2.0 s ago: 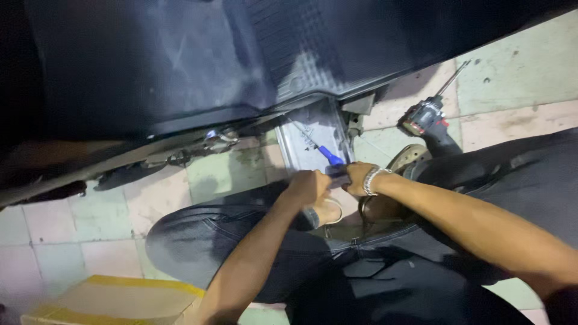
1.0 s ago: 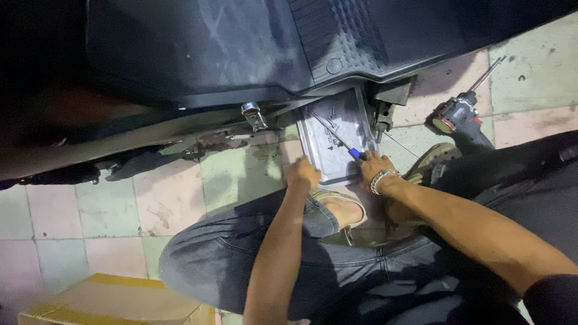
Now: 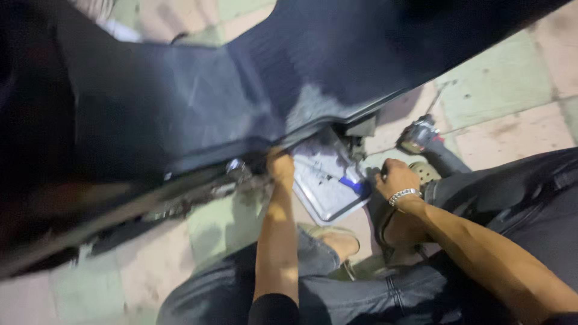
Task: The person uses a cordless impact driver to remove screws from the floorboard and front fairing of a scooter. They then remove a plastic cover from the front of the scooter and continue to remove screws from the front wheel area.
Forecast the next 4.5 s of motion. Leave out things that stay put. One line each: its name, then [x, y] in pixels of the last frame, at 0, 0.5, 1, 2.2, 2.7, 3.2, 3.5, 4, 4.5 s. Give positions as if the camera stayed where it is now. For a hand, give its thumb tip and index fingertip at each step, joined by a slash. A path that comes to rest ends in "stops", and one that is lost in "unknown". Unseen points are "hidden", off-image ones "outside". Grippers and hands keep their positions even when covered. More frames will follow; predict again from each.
cordless impact driver: [423, 138] [426, 140] [522, 242] [380, 175] [380, 117] [396, 91] [406, 54] [414, 28] [413, 25]
small dark screw: hidden hidden hidden [501, 17] outside outside stops
left hand: [292, 148]/[280, 145] [303, 143]/[302, 154] [401, 127]/[407, 128] [417, 203]/[405, 175] [416, 137]/[401, 123] [421, 121]/[423, 100] [451, 81]/[434, 68] [463, 54]/[445, 43] [466, 53]/[444, 47]
right hand: [372, 172]/[382, 158] [424, 153]/[439, 135] [467, 263]/[466, 231] [430, 219]/[417, 165] [498, 42]/[470, 52] [515, 32]/[485, 43] [519, 44]/[503, 47] [510, 22]/outside [503, 24]/outside

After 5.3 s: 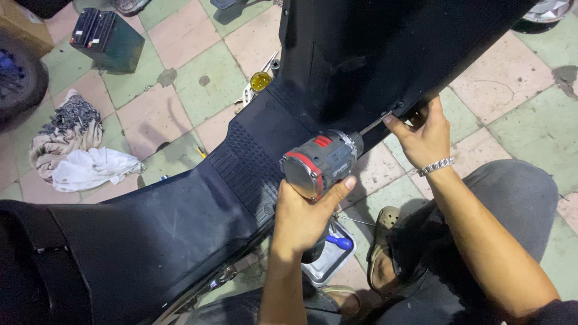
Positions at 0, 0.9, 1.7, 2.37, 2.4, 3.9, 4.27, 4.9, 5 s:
cordless impact driver: [320, 166] [300, 186] [332, 181] [422, 221] [422, 221] [305, 171] [306, 177] [277, 281] [286, 292]
left hand: [350, 180]/[342, 164] [334, 198]/[326, 192] [363, 198]/[346, 185] [380, 212]/[382, 174] [380, 213]/[382, 174] [337, 191]/[327, 178] [337, 198]/[328, 189] [307, 285]/[299, 276] [311, 301]/[304, 291]
right hand: [387, 117]/[415, 89] [404, 105]/[444, 68] [401, 114]/[442, 72] [405, 114]/[444, 73] [406, 114]/[444, 73] [401, 118]/[436, 79] [402, 114]/[433, 84] [383, 204]/[378, 194] [384, 255]/[365, 237]

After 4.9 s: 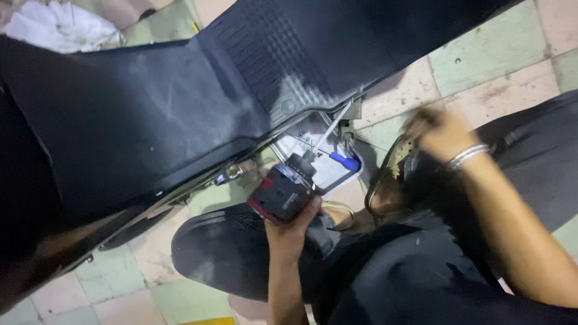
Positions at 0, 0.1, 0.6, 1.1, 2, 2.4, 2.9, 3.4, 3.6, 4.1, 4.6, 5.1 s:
cordless impact driver: [284, 191] [291, 204] [261, 195] [255, 191] [302, 218] [317, 207] [324, 214] [414, 115] [473, 55] outside outside outside
small dark screw: hidden hidden hidden hidden [378, 124] [424, 107] [426, 111] outside outside outside hidden hidden
left hand: [317, 200]/[308, 190] [318, 215]/[311, 205] [281, 194]/[276, 191] [275, 185]/[268, 184] [324, 234]/[310, 216] [341, 226]/[326, 203] [325, 202]/[334, 184] [405, 78]/[435, 9] [464, 7]/outside outside outside outside
right hand: [412, 129]/[408, 117] [391, 183]/[374, 162] [318, 152]/[318, 145] [311, 148]/[305, 143] [395, 121]/[381, 120] [439, 105]/[420, 103] [439, 103]/[426, 99] outside outside outside outside outside

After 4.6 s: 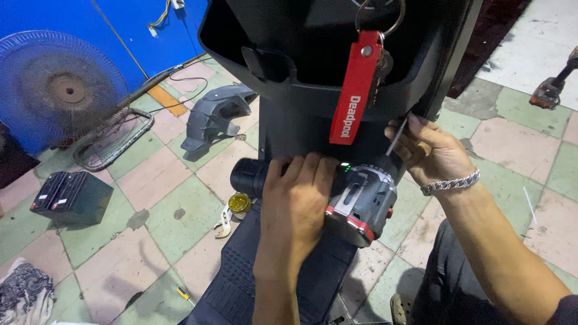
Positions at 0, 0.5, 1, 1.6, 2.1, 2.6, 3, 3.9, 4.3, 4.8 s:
cordless impact driver: [358, 206] [361, 204] outside outside outside outside outside hidden hidden [535, 189]
left hand: [319, 186]/[330, 161] [330, 205]/[338, 166] outside outside outside outside outside [286, 263]/[283, 269] unknown
right hand: [418, 121]/[412, 119] [416, 117]/[410, 117] [383, 300]/[378, 301] outside outside outside outside unknown

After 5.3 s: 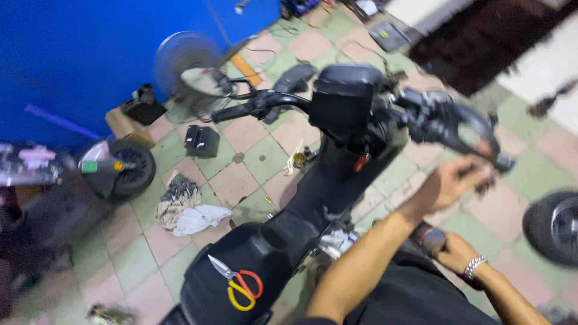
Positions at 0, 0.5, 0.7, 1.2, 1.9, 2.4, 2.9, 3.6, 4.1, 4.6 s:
cordless impact driver: [430, 239] [416, 290] [420, 291] [390, 298] [371, 292] [342, 212] [338, 194] [337, 191] [336, 193] [335, 271]
scooter handlebar with display and mirrors: [345, 101] [346, 111] [346, 119] stops
left hand: [490, 169]/[495, 174] [529, 141]/[538, 146] [476, 168]/[476, 165] [365, 180]/[372, 183] [366, 185]/[372, 192] [374, 159]/[377, 164] [367, 163]/[370, 170] [364, 165]/[368, 170] [359, 166]/[363, 174] [338, 184]/[338, 179]
right hand: [431, 251]/[429, 245] [412, 304]/[422, 277] [419, 307]/[427, 280] [380, 298]/[390, 283] [356, 292]/[365, 281] [347, 228]/[362, 203] [340, 215]/[359, 190] [340, 210]/[359, 186] [341, 213]/[357, 189] [339, 283]/[352, 246]

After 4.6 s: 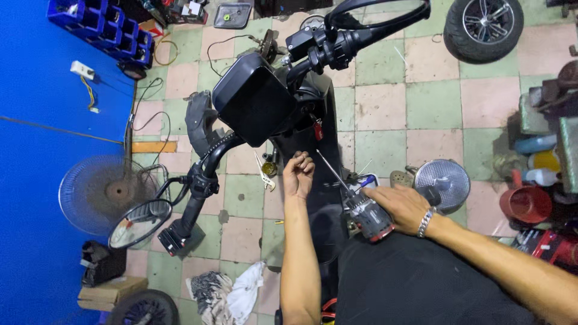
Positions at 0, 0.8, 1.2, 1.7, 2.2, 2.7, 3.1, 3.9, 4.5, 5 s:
cordless impact driver: [369, 217] [383, 225] [374, 206] [342, 164] [338, 152] [339, 153] [346, 152] [339, 148] [342, 154] [342, 153]
left hand: [301, 154]/[298, 150] [323, 151]/[326, 149] [334, 129]/[344, 131] [339, 141]/[332, 137] [335, 129]/[331, 125] [335, 130]/[329, 125] [340, 129]/[336, 125] [332, 124]/[333, 122] [336, 131]/[334, 126] [336, 129]/[335, 124]
right hand: [381, 222]/[361, 186] [395, 220]/[376, 195] [382, 216]/[370, 182] [352, 168]/[341, 145] [347, 157]/[336, 131] [347, 159]/[336, 131] [355, 154]/[341, 132] [347, 152]/[335, 129] stops

